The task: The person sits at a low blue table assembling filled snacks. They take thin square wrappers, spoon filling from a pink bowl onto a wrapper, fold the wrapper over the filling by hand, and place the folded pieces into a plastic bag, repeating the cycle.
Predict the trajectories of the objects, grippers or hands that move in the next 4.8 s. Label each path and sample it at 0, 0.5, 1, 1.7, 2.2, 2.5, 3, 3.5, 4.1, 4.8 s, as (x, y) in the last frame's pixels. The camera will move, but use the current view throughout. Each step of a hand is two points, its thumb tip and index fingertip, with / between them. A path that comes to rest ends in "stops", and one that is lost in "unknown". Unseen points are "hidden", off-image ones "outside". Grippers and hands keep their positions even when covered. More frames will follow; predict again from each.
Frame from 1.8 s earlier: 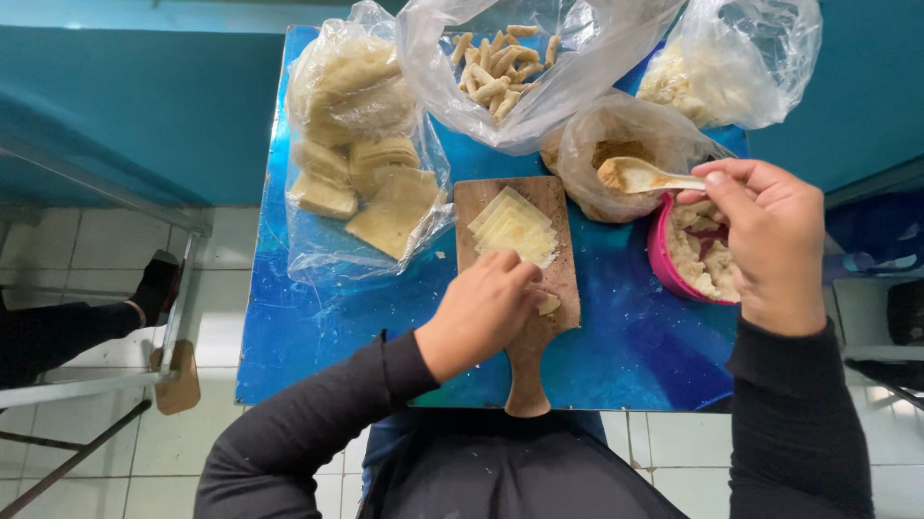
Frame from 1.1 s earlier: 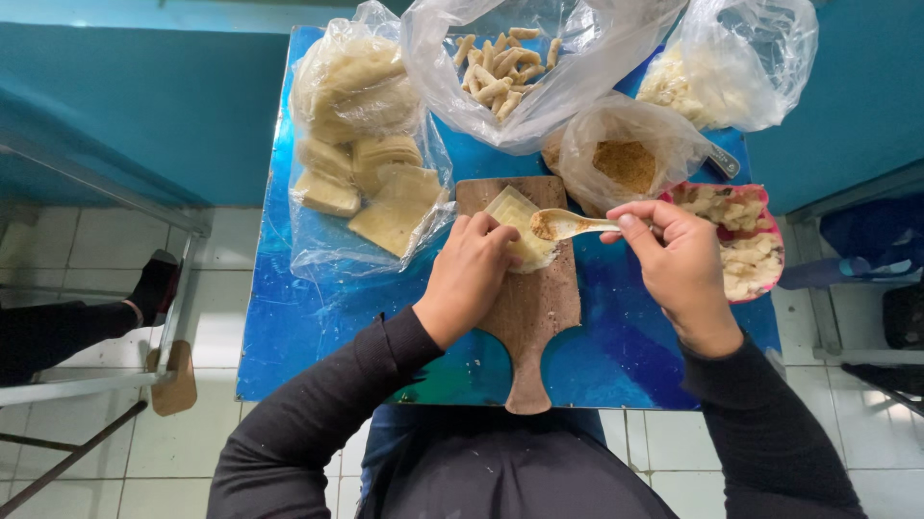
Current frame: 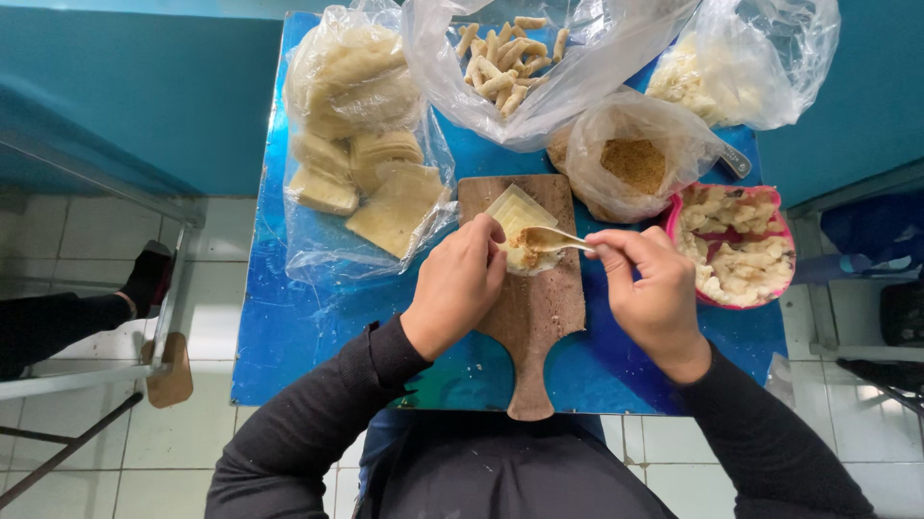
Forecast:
white plastic spoon: (552, 241) (643, 173) (655, 178) stops
left hand: (503, 252)/(496, 240) (515, 251)/(512, 233) (514, 257)/(523, 234) (520, 258)/(522, 250) (514, 261)/(521, 255) (513, 267)/(520, 255) (520, 254)/(517, 251) (517, 246)/(509, 244) (510, 257)/(512, 247) (511, 242)/(515, 238)
right hand: (600, 245)/(595, 235) (684, 185)/(680, 179) (554, 254)/(561, 249) (550, 248)/(550, 234) (539, 254)/(541, 245) (545, 270)/(534, 256) (541, 254)/(545, 252) (534, 246)/(531, 234) (540, 253)/(531, 241) (539, 240)/(532, 233)

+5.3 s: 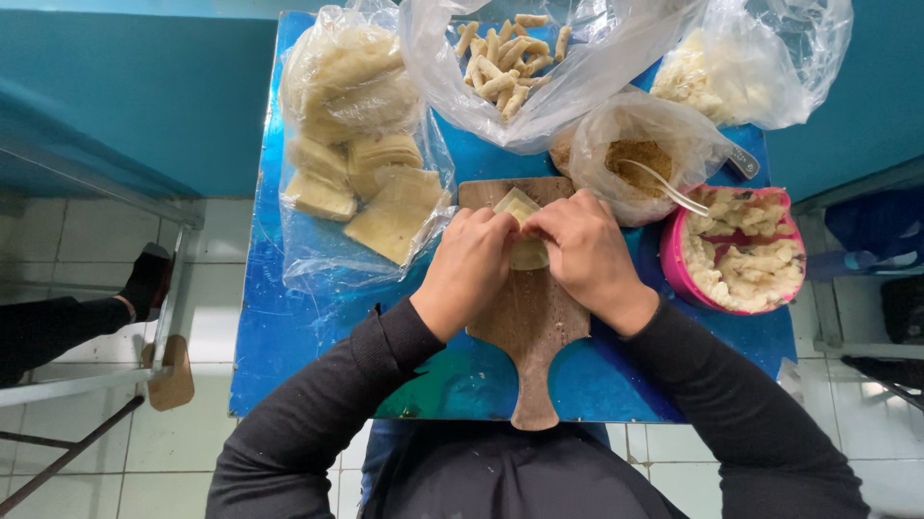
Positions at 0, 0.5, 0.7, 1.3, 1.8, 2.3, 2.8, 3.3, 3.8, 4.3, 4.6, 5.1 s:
white plastic spoon: (661, 182) (661, 182) (661, 182) (658, 180) (655, 179) (653, 171) (679, 176) (553, 280) (602, 242) (671, 197) stops
thin square wrapper: (520, 225) (516, 219) (507, 216) (531, 73) hidden hidden hidden hidden hidden hidden hidden hidden
thin square wrapper: hidden hidden (523, 252) (534, 233) (561, 228) (530, 281) stops
left hand: (509, 239)/(512, 233) (508, 231)/(503, 228) (501, 239)/(482, 225) (513, 234)/(505, 221) (553, 247)/(552, 211) (507, 294)/(505, 259) (500, 299)/(485, 286) (500, 299)/(489, 294) (507, 297)/(504, 281) (520, 284)/(528, 263) (524, 299)/(528, 267) (515, 308)/(531, 289)
right hand: (539, 234)/(530, 230) (539, 236)/(520, 223) (543, 234)/(519, 212) (576, 107)/(574, 57) (675, 204)/(689, 183) (680, 159)/(683, 162) (745, 173)/(730, 180) (609, 285)/(603, 273) (662, 281)/(647, 271) (578, 278)/(588, 270) (557, 299)/(569, 295) (542, 302)/(551, 283)

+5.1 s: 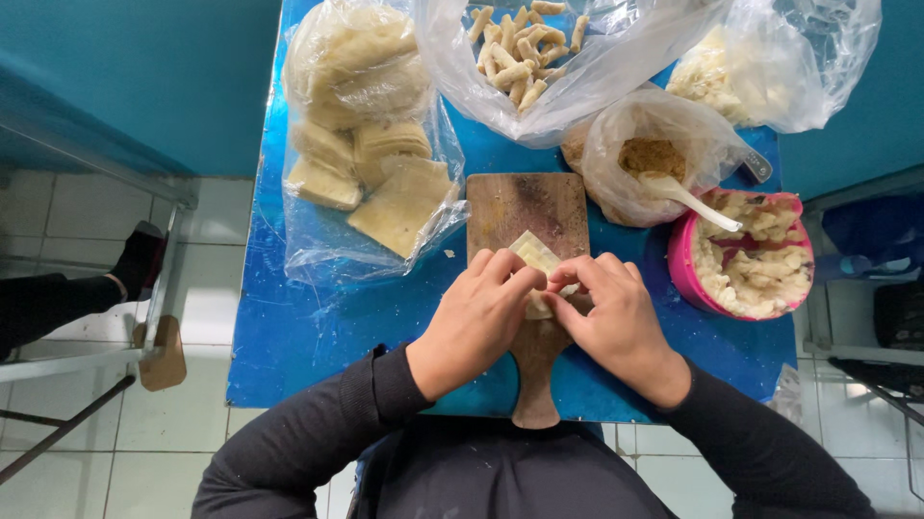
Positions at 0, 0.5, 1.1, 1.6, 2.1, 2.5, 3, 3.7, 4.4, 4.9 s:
white plastic spoon: (683, 198) (683, 198) (683, 198) (683, 198) (683, 198) (683, 198) (683, 198) (669, 183) (664, 173) (662, 170)
thin square wrapper: (537, 283) (536, 280) (535, 272) (533, 271) (530, 264) (528, 259) (518, 250) hidden hidden hidden
left hand: (521, 305)/(538, 287) (532, 311)/(524, 301) (524, 288)/(515, 277) (516, 285)/(521, 280) (515, 287)/(522, 279) (513, 276)/(518, 267) (512, 269)/(506, 249) (511, 284)/(494, 274) (512, 285)/(504, 272) (511, 283)/(505, 271)
right hand: (547, 300)/(557, 281) (551, 313)/(546, 297) (545, 284)/(559, 272) (544, 276)/(546, 274) (544, 284)/(542, 276) (543, 277)/(543, 268) (556, 271)/(530, 241) (664, 185)/(685, 170) (700, 163)/(700, 168) (702, 165)/(700, 167)

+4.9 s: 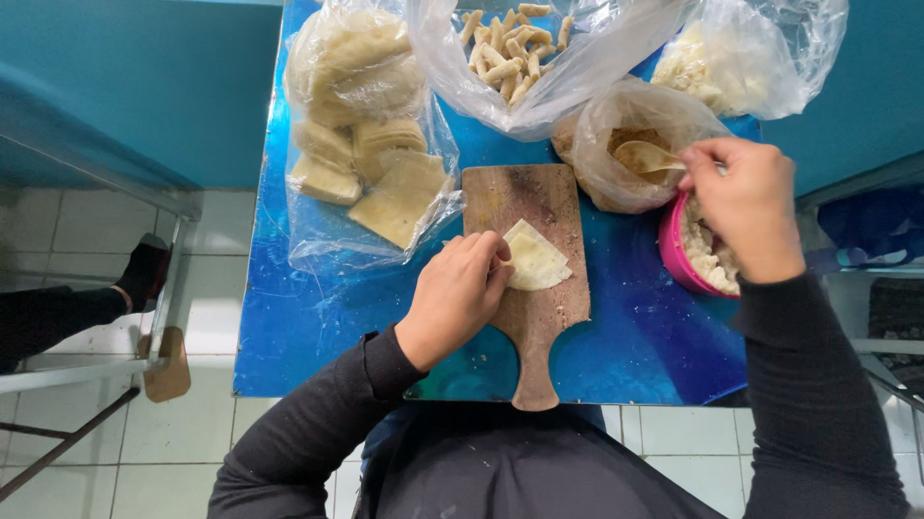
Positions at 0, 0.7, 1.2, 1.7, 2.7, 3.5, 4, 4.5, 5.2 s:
white plastic spoon: (650, 159) (553, 252) (544, 265) (664, 164) (678, 166) stops
left hand: (508, 269)/(502, 258) (506, 265)/(501, 248) (506, 266)/(503, 242) (509, 266)/(508, 239) (517, 277)/(526, 239) (528, 294)/(524, 271) (517, 265)/(516, 255) (519, 269)/(520, 262) (511, 253)/(512, 250)
right hand: (687, 151)/(685, 154) (596, 254)/(588, 244) (598, 285)/(572, 266) (677, 175)/(685, 163) (551, 276)/(561, 269) (541, 274)/(542, 266) (538, 263)/(550, 257) (538, 267)/(537, 258) (538, 254)/(538, 247)

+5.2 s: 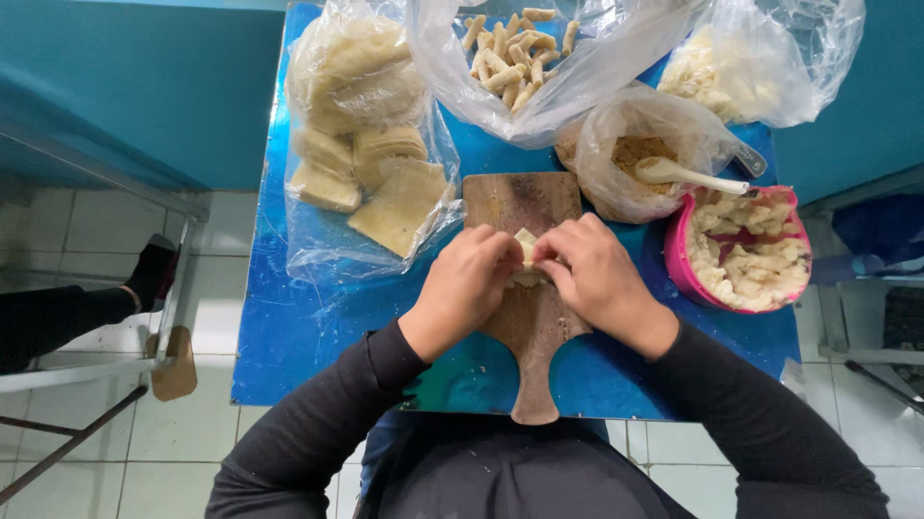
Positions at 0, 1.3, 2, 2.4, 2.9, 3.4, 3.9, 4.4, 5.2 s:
white plastic spoon: (684, 176) (684, 176) (684, 176) (679, 171) (664, 149) (649, 157) (658, 181) (543, 264) (662, 153)
thin square wrapper: (527, 254) (521, 248) (527, 248) (522, 90) hidden hidden hidden hidden hidden
thin square wrapper: hidden (532, 275) (532, 275) (532, 275) (532, 275) (530, 260) (524, 258) (517, 257) (529, 260)
left hand: (512, 263)/(513, 260) (514, 260)/(510, 254) (514, 268)/(514, 262) (534, 139)/(497, 85) (509, 263)/(489, 257) (511, 270)/(496, 261) (505, 265)/(497, 247) (503, 264)/(499, 241) (508, 264)/(507, 242)
right hand: (540, 264)/(540, 256) (543, 267)/(527, 249) (571, 243)/(573, 206) (701, 180)/(724, 163) (678, 150)/(688, 142) (692, 140)/(680, 143) (731, 170)/(715, 174) (593, 300)/(571, 281) (714, 148)/(698, 145)

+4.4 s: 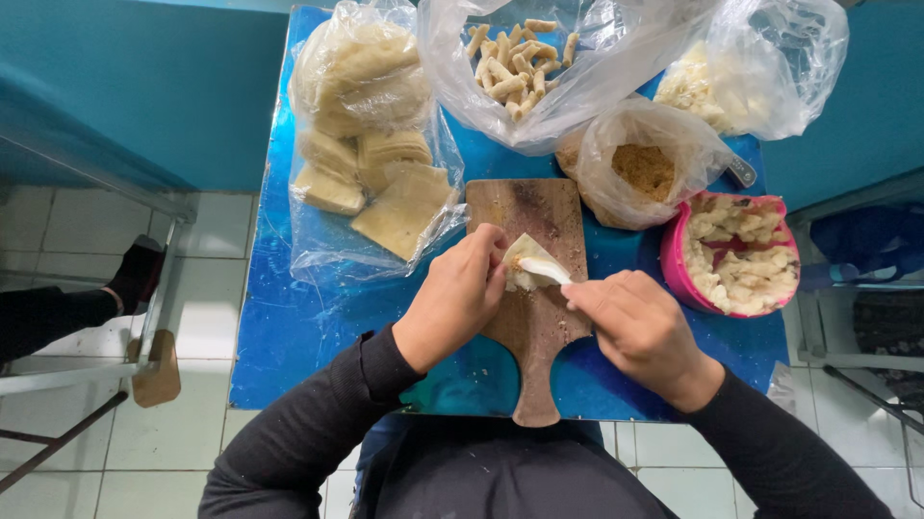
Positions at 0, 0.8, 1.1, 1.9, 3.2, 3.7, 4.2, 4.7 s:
white plastic spoon: (546, 270) (659, 163) (652, 189) hidden (655, 198) stops
left hand: (505, 269)/(501, 247) (509, 269)/(509, 247) (509, 268)/(509, 246) (514, 257)/(513, 234) (517, 297)/(519, 273) (514, 262)/(513, 254) (515, 264)/(516, 262) (513, 257)/(515, 254)
right hand: (594, 305)/(573, 287) (709, 159)/(694, 157) (723, 187)/(705, 188) (643, 230)/(638, 191) (536, 268)/(539, 265) (535, 265)/(549, 261) (534, 261)/(538, 259) (536, 265)/(531, 250)

